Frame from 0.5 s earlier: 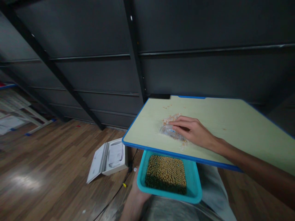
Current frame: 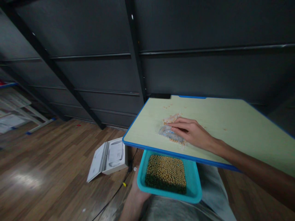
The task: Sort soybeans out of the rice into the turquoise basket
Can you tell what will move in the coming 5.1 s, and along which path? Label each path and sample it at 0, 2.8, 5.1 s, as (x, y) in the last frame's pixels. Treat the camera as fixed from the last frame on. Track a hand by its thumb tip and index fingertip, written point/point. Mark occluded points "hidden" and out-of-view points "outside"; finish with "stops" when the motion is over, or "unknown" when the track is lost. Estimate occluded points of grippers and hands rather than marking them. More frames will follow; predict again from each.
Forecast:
clear plastic protractor: (170, 133) (173, 134) (222, 127)
pile of rice and soybeans: (173, 126) (174, 125) (180, 129)
right hand: (173, 130)/(166, 126) (176, 131)/(168, 127) (227, 123)/(223, 120)

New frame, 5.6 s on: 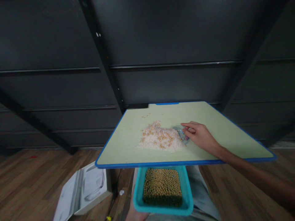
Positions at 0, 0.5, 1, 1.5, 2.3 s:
clear plastic protractor: (181, 133) (176, 133) (171, 133) (168, 134) (160, 149)
pile of rice and soybeans: (160, 138) (160, 138) (158, 138) (158, 138) (153, 136)
right hand: (183, 129)/(180, 126) (180, 130)/(176, 126) (176, 132)/(171, 126) (174, 132)/(169, 126) (163, 145)/(153, 143)

